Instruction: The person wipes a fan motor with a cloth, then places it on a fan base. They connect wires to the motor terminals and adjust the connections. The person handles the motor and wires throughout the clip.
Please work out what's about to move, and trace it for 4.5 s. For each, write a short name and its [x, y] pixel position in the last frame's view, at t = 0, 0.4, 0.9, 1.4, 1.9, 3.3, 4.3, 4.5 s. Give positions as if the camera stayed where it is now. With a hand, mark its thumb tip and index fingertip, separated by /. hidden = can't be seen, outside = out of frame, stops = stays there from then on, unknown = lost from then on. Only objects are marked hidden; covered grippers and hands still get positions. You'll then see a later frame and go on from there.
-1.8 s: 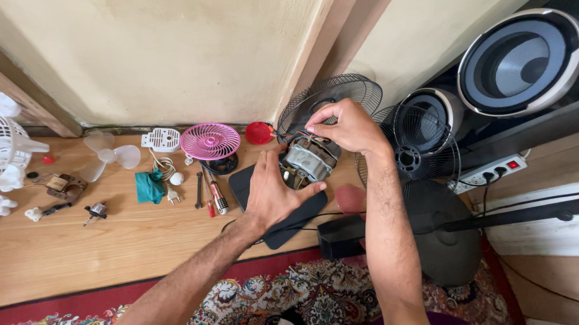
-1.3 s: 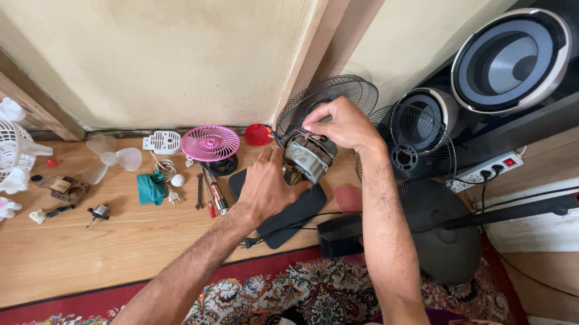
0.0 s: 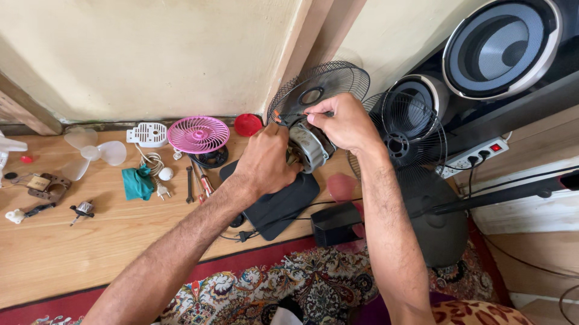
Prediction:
left hand: [297, 165]/[282, 140] [291, 166]/[278, 138] [291, 166]/[275, 143] [290, 165]/[275, 142] [294, 168]/[273, 145] [257, 134]/[263, 131] [284, 139]/[286, 134] [286, 140]/[285, 135]
right hand: [310, 120]/[308, 116] [311, 115]/[304, 111] [299, 127]/[299, 113] [302, 139]/[304, 114] [303, 129]/[299, 116] [303, 134]/[299, 118] stops

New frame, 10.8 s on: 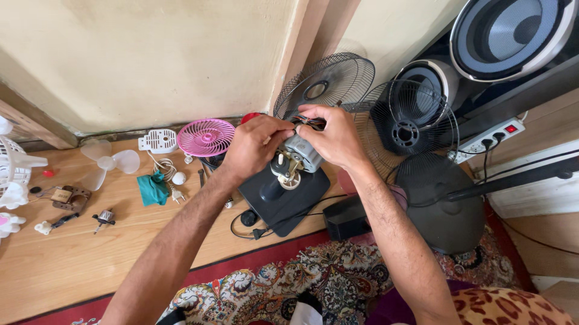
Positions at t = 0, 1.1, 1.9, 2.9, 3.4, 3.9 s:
left hand: [291, 134]/[291, 125] [293, 130]/[278, 126] [289, 134]/[273, 128] [284, 134]/[275, 130] [197, 153]/[195, 148] [191, 182]/[185, 185]
right hand: [301, 128]/[303, 117] [301, 130]/[301, 117] [302, 131]/[302, 122] [302, 120]/[303, 107] [178, 172]/[179, 161] [207, 180]/[212, 176]

